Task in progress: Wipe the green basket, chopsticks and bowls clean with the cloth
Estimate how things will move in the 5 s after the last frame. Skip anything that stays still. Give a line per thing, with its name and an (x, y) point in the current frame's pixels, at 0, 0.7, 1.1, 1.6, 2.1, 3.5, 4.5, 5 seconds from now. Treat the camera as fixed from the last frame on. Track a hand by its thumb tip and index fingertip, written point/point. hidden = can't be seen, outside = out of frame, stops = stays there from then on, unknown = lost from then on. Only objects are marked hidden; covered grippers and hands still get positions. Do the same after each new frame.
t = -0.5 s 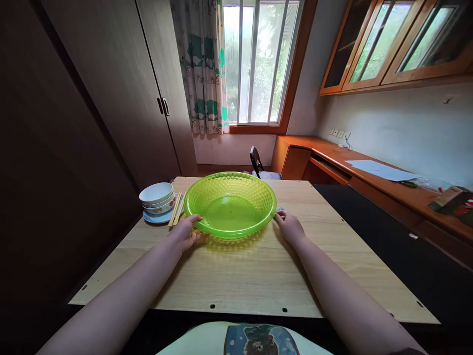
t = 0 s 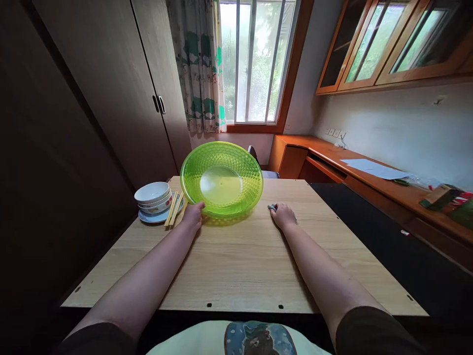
green plastic basket: (222, 181) (233, 184) (233, 184) (232, 184) (235, 183) (245, 183) stops
small blue-grey cloth: (273, 207) (278, 212) (284, 194) (228, 211) (225, 210) (238, 209) (255, 207) (237, 210)
left hand: (206, 204)/(204, 195) (209, 211)/(207, 198) (208, 211)/(205, 198) (209, 211)/(206, 197) (211, 212)/(209, 199) (226, 219)/(213, 197) (210, 207)/(196, 186) (221, 215)/(201, 192)
right hand: (272, 209)/(274, 208) (282, 211)/(284, 210) (285, 194)/(289, 191) (229, 209)/(229, 199) (219, 223)/(224, 205) (232, 215)/(232, 208) (238, 213)/(244, 205) (229, 218)/(229, 209)

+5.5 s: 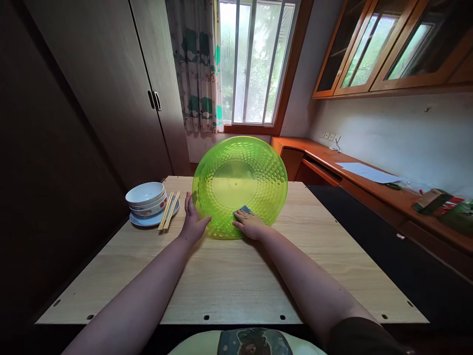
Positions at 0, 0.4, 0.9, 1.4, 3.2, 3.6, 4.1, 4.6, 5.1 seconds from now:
left hand: (209, 216)/(190, 191) (213, 213)/(195, 190) (222, 221)/(206, 197) (209, 217)/(191, 193) (206, 211)/(191, 190) (222, 222)/(218, 205) unknown
right hand: (233, 221)/(235, 212) (236, 218)/(240, 209) (230, 221)/(230, 211) (228, 225)/(228, 215) (233, 222)/(236, 211) (230, 223)/(232, 212) (232, 222)/(235, 212) (242, 216)/(242, 216) (237, 219)/(236, 222)

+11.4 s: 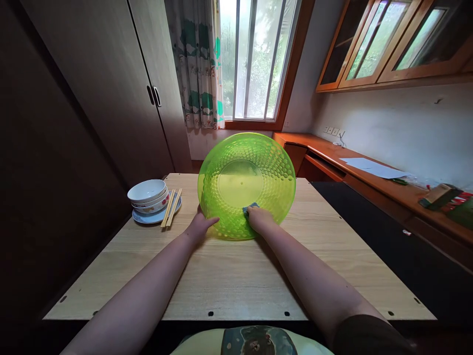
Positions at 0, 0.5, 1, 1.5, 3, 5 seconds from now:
green plastic basket: (245, 185) (247, 185) (246, 187) (248, 188) (247, 187) (231, 195)
small blue-grey cloth: (250, 209) (255, 204) (261, 173) (227, 178) (221, 192) (235, 212)
left hand: (219, 214)/(213, 199) (219, 218)/(221, 209) (218, 220)/(220, 211) (219, 220)/(220, 209) (219, 220)/(222, 211) (197, 200)/(191, 194)
right hand: (251, 214)/(247, 214) (254, 210)/(253, 206) (252, 181)/(259, 172) (217, 194)/(218, 181) (221, 195)/(220, 185) (231, 206)/(237, 214)

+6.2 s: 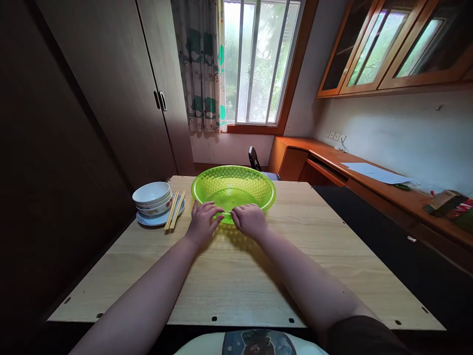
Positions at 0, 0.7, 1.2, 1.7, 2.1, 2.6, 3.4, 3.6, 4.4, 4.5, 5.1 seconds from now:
small blue-grey cloth: (233, 213) (246, 208) (238, 209) (247, 207) (248, 204) (241, 207) (243, 206) (241, 207) (251, 204) (248, 204) (246, 204)
left hand: (222, 215)/(224, 212) (219, 212)/(222, 210) (224, 218)/(228, 208) (220, 213)/(226, 209) (213, 210)/(218, 202) (226, 221)/(232, 208) (221, 218)/(227, 203) (224, 219)/(232, 208) (213, 221)/(227, 205) (215, 221)/(228, 205) (222, 221)/(232, 208)
right hand: (231, 212)/(235, 216) (249, 206)/(248, 209) (239, 209)/(241, 212) (251, 205)/(248, 208) (253, 204)/(250, 205) (243, 209)/(242, 209) (245, 208)/(244, 209) (243, 209)/(243, 209) (255, 203)/(252, 204) (251, 205)/(248, 204) (250, 207)/(246, 205)

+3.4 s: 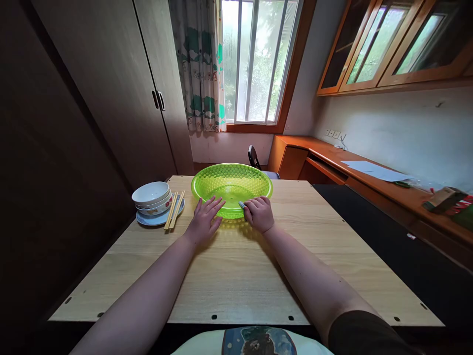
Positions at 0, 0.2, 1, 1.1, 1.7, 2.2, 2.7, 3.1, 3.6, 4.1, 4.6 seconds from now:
small blue-grey cloth: (242, 205) (241, 206) (251, 202) (247, 203) (246, 203) (250, 201) (243, 206) (254, 201) (242, 207) (253, 201) (243, 207)
right hand: (245, 207)/(244, 207) (242, 207)/(242, 208) (255, 202)/(251, 203) (251, 204)/(248, 203) (249, 205)/(246, 203) (253, 202)/(249, 202) (246, 207)/(243, 206) (260, 200)/(254, 200) (244, 209)/(241, 207) (259, 201)/(253, 202) (244, 209)/(242, 208)

